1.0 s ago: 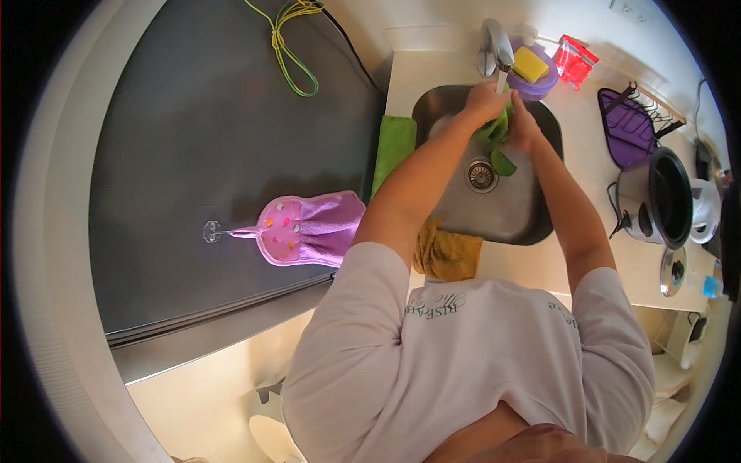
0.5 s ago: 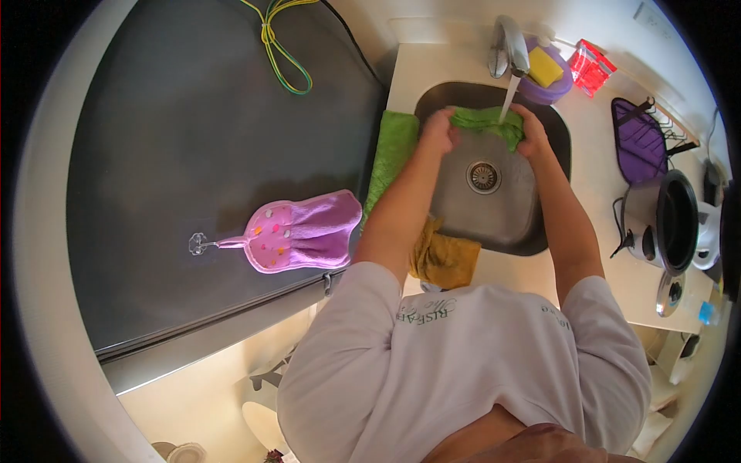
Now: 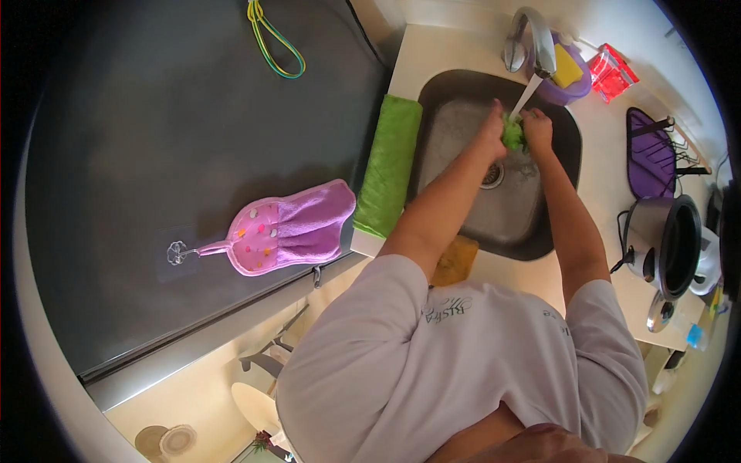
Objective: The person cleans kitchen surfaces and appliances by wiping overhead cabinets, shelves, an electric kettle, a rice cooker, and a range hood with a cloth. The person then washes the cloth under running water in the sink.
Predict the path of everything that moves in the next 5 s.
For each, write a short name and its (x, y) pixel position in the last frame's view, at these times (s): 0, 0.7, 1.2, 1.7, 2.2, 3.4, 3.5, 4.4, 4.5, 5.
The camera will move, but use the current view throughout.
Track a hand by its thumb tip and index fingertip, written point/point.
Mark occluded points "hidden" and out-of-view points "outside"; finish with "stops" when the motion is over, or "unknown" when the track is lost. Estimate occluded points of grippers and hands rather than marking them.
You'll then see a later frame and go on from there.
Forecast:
small green cleaning cloth: (513, 134) (496, 123) (500, 121) (506, 138) (518, 140) (509, 171) (512, 194) (507, 172) (506, 170) (503, 159)
left hand: (495, 102)/(514, 110) (492, 102)/(511, 108) (502, 102)/(518, 109) (509, 119)/(510, 123) (539, 118)/(527, 105) (502, 138)/(507, 139) (517, 160)/(517, 155) (484, 162)/(483, 161) (479, 165)/(478, 162) (493, 124)/(495, 130)
right hand: (519, 110)/(525, 112) (489, 114)/(492, 113) (489, 112)/(495, 116) (502, 101)/(498, 102) (505, 63)/(510, 64) (532, 153)/(503, 152) (532, 164)/(491, 162) (478, 198)/(484, 191) (479, 198)/(485, 191) (498, 163)/(499, 153)

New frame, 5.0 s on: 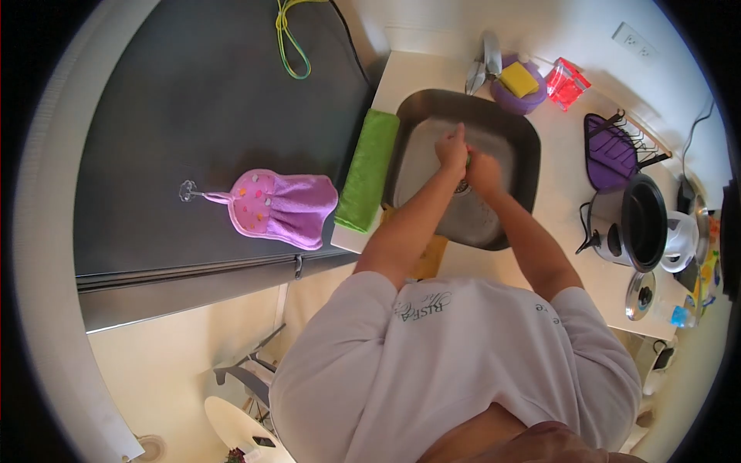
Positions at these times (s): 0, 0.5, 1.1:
small green cleaning cloth: (468, 160) (466, 192) (527, 234)
left hand: (458, 129)/(460, 135) (461, 177)/(447, 182) (474, 209)/(473, 197)
right hand: (464, 163)/(464, 155) (465, 204)/(469, 186) (584, 260)/(574, 253)

